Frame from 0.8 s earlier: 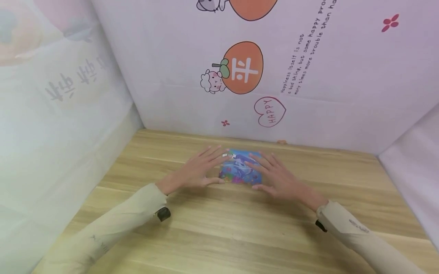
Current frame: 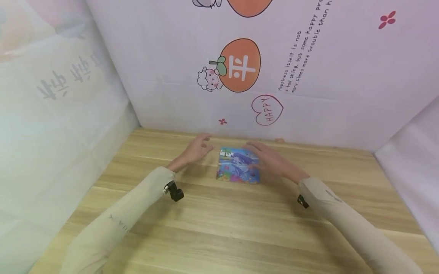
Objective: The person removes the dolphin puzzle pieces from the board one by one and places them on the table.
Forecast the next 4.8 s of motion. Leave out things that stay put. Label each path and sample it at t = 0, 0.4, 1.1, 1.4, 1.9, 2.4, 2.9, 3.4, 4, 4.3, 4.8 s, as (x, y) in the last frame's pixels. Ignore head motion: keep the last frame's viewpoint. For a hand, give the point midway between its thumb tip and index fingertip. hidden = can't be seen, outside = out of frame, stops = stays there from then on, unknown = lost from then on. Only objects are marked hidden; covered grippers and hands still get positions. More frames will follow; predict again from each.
palm tree puzzle piece: (226, 153) (226, 153) (226, 153) (225, 152) (225, 152) (225, 153) (226, 153) (225, 153) (234, 152) (251, 153) (262, 157)
left hand: (218, 140) (219, 146) (223, 152) (226, 157) (223, 158) stops
right hand: (250, 157) (244, 157) (233, 158) (231, 156) (229, 155) (230, 156) (231, 156) (232, 152) (243, 147) (258, 148) (271, 155)

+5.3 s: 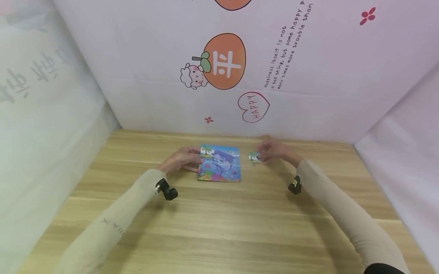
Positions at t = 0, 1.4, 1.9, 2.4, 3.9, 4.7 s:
dolphin back puzzle piece: (220, 152) (220, 152) (220, 152) (221, 151) (225, 148) (269, 153)
right hand: (263, 155) (245, 150) (225, 153) (223, 155) (231, 146) (275, 150)

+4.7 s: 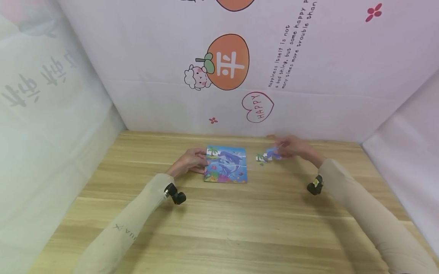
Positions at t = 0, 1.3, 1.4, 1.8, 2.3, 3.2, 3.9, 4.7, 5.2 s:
right hand: (279, 150) (283, 157) (283, 158) (283, 156) (268, 148) (238, 158) (239, 161) (242, 148) (244, 150)

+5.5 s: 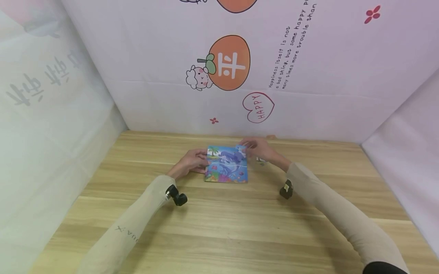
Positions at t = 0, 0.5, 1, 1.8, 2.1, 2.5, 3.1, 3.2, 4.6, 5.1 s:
blue sky corner puzzle piece: (241, 150) (262, 144) (284, 150) (295, 162) stops
right hand: (247, 148) (268, 141) (291, 144) (302, 159) (301, 159) (300, 156) (272, 150) (267, 152) (218, 165) (220, 160)

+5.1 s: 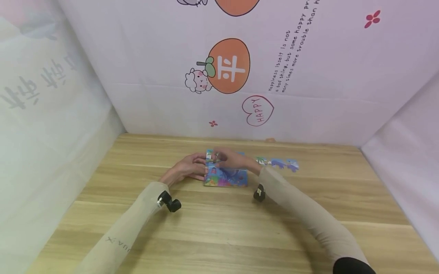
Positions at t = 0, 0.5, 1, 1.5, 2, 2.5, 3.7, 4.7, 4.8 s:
light blue water puzzle piece: (213, 165) (215, 165) (232, 163) (262, 169) (265, 177) stops
right hand: (219, 164) (221, 160) (237, 157) (268, 163) (272, 172) (273, 173) (270, 174) (230, 167) (229, 167)

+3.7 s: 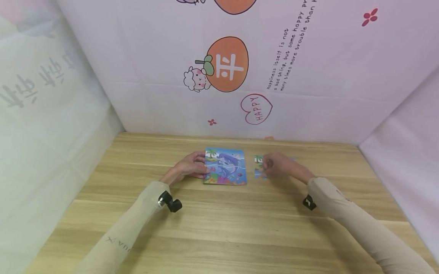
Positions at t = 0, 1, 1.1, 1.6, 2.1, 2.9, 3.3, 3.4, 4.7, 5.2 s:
dolphin belly puzzle piece: (226, 166) (226, 166) (226, 166) (225, 166) (226, 165) (226, 163) (228, 161) (231, 161) (277, 166) (283, 177)
right hand: (269, 172) (229, 165) (228, 166) (228, 167) (230, 168) (231, 164) (233, 159) (235, 159) (285, 165) (289, 173)

